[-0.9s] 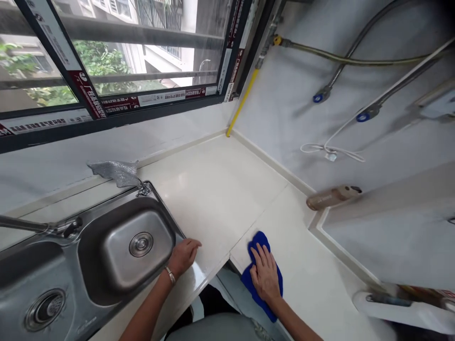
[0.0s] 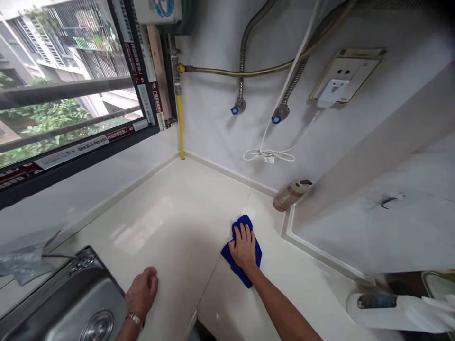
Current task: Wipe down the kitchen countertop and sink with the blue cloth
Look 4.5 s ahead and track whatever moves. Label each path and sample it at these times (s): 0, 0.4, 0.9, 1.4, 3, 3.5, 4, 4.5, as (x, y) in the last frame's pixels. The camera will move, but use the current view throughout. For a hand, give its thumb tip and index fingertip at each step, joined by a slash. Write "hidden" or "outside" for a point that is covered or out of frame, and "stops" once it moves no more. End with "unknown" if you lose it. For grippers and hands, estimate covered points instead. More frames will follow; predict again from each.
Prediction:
blue cloth: (242, 250) (246, 220) (250, 204) (248, 212) (319, 284) (287, 263) (261, 251) (267, 232)
right hand: (234, 242)/(236, 227) (240, 213)/(243, 204) (243, 198)/(247, 190) (242, 205)/(246, 197) (314, 268)/(330, 265) (282, 247)/(300, 245) (253, 242)/(258, 228) (262, 222)/(270, 214)

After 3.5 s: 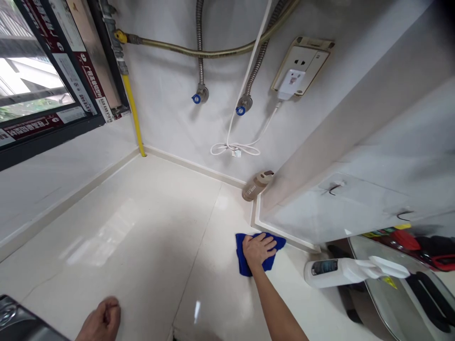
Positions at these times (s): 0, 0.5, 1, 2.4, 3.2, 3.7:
blue cloth: (257, 252) (233, 246) (237, 226) (212, 295) (219, 221) (222, 202)
right hand: (252, 238)/(266, 233) (225, 238)/(229, 224) (232, 217)/(240, 207) (205, 293)/(198, 269) (213, 213)/(217, 203) (215, 195)/(219, 187)

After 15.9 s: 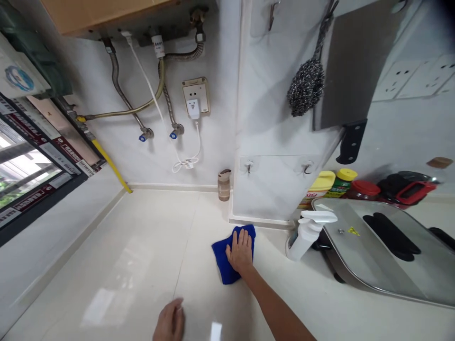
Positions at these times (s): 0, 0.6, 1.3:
blue cloth: (234, 253) (242, 313) (230, 261)
left hand: (179, 314)/(180, 304) (225, 304)/(226, 291) (208, 240)/(212, 238)
right hand: (227, 247)/(235, 233) (265, 283)/(260, 264) (272, 257)/(273, 251)

